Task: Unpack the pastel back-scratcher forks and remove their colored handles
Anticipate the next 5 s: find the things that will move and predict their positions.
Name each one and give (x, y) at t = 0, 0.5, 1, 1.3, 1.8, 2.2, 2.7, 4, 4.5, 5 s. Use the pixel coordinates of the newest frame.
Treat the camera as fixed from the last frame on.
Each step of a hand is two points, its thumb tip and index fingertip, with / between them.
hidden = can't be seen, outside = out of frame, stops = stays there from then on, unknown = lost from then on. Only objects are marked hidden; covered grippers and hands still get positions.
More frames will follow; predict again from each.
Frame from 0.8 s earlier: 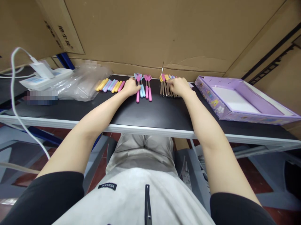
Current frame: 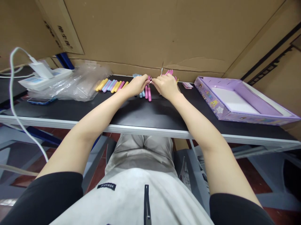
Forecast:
pink plastic handle: (147, 82) (148, 82) (147, 73) (91, 61) (100, 76) (105, 85) stops
pink scratcher head with metal shaft: (166, 76) (170, 80) (170, 74) (192, 71) (176, 77) (176, 77) (178, 77) (163, 79) stops
light blue back-scratcher fork: (135, 76) (135, 76) (135, 76) (135, 76) (135, 76) (135, 76) (135, 76) (135, 82) (134, 76) (146, 71)
left hand: (148, 81)/(148, 84) (148, 82)/(147, 85) (148, 73)/(147, 77) (106, 58)/(101, 67) (120, 76)/(114, 78) (122, 76)/(108, 77) (113, 74)/(108, 73) (135, 87)/(133, 84) (137, 82)/(134, 74) (138, 78)/(138, 70)
right hand: (152, 82)/(149, 81) (155, 82)/(151, 82) (152, 72)/(151, 75) (186, 72)/(187, 72) (174, 76)/(174, 79) (173, 77)/(171, 78) (176, 76)/(174, 78) (169, 88)/(162, 81) (163, 86)/(156, 81) (162, 86)/(155, 75)

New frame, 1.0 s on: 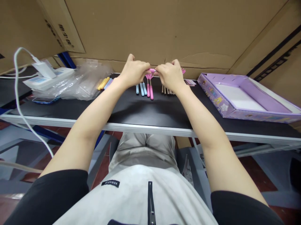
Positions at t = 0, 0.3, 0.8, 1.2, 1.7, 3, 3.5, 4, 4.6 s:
pink plastic handle: (150, 71) (93, 60) (102, 75) (107, 84) stops
pink scratcher head with metal shaft: (173, 71) (196, 68) (180, 74) (180, 74) (181, 75) (166, 77) stops
light blue back-scratcher fork: (137, 88) (137, 88) (137, 88) (137, 88) (137, 88) (137, 81) (136, 74) (148, 69) (162, 82)
left hand: (150, 71)/(149, 75) (108, 56)/(103, 66) (122, 74)/(116, 77) (124, 75)/(110, 75) (115, 73)/(110, 72) (137, 86)/(135, 83) (140, 80)/(136, 72) (141, 76)/(141, 68) (152, 86)/(154, 85)
right hand: (155, 70)/(153, 73) (190, 69)/(191, 69) (177, 74)/(177, 77) (176, 74)/(174, 76) (179, 74)/(176, 76) (172, 86)/(164, 79) (166, 84)/(158, 79) (165, 84)/(157, 73) (160, 83)/(157, 83)

